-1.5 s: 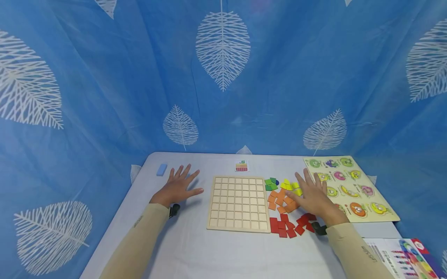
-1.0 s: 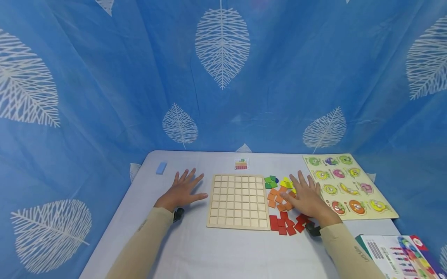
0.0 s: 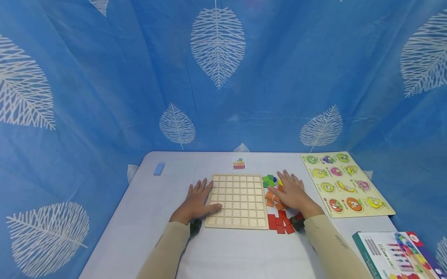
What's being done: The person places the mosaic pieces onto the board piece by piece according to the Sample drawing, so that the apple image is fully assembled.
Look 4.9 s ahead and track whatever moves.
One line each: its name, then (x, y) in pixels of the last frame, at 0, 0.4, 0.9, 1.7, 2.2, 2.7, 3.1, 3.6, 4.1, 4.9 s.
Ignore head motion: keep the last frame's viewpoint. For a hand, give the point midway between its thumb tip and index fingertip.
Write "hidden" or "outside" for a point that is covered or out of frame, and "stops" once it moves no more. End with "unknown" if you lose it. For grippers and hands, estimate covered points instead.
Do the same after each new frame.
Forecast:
dark green quarter-circle piece: (270, 177) (270, 177) (270, 177) (271, 176) (271, 176) (271, 176) (270, 175) (263, 175) (254, 177) (241, 178)
left hand: (218, 194) (216, 200) (216, 207) unknown
right hand: (275, 180) (273, 178) (271, 176) (272, 176) (271, 177) (271, 177) (268, 176) (261, 176) (254, 176) (242, 176)

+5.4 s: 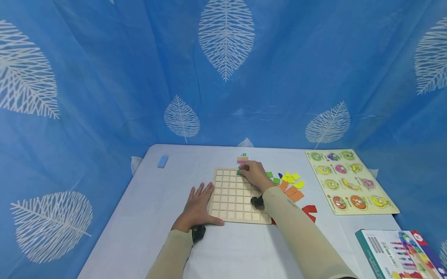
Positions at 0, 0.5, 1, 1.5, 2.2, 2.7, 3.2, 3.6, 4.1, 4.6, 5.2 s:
right hand: (241, 171) (241, 172) (241, 172) (241, 173) (245, 170) (269, 167) (270, 174) stops

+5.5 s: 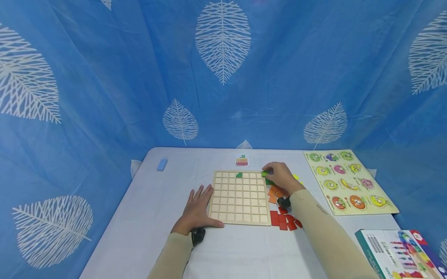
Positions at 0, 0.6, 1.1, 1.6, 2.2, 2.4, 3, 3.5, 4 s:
light green square piece: (265, 174) (259, 174) (251, 175) (247, 176) stops
right hand: (265, 174) (259, 174) (252, 174) (247, 175) (246, 175) (246, 175) (246, 174) (250, 173) (267, 171)

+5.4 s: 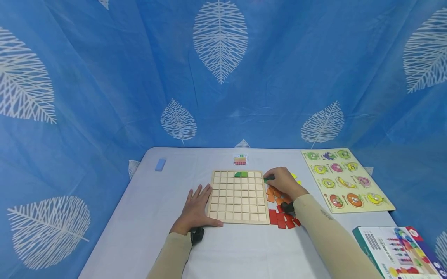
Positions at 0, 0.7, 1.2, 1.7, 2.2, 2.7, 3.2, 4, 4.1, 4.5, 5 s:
dark green quarter-circle piece: (267, 181) (267, 180) (267, 177) (255, 175) (244, 178) stops
right hand: (267, 181) (267, 180) (267, 176) (257, 175) (247, 177) (246, 178) (246, 178) (245, 179) (246, 178) (254, 172) (264, 172)

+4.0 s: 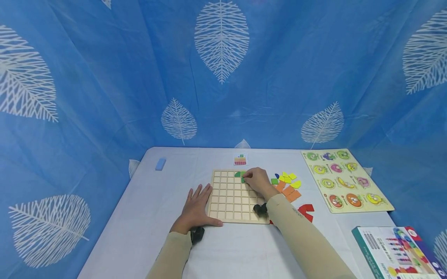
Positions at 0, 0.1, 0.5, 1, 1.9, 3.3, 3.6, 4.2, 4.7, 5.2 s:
light green square piece: (275, 181) (275, 181) hidden hidden (275, 182) (267, 178) (257, 179) (244, 180) (238, 180) (237, 180)
right hand: (245, 179) (246, 177) (254, 171) (264, 172) (274, 183) (266, 179) (257, 179) (243, 180) (238, 181) (236, 180)

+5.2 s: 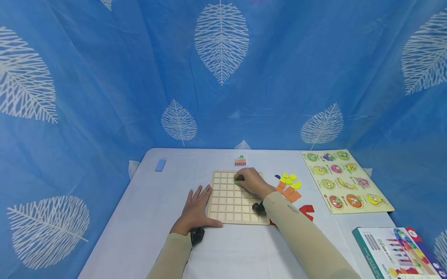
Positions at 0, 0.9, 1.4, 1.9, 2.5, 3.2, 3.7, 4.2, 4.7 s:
small dark blue piece: (278, 177) (278, 177) (278, 177) (278, 176) (277, 175) (278, 176) (276, 176) (272, 176) (258, 177)
right hand: (236, 181) (236, 182) (245, 176) (269, 171) (276, 175) (278, 179) (276, 177) (274, 176) (260, 177)

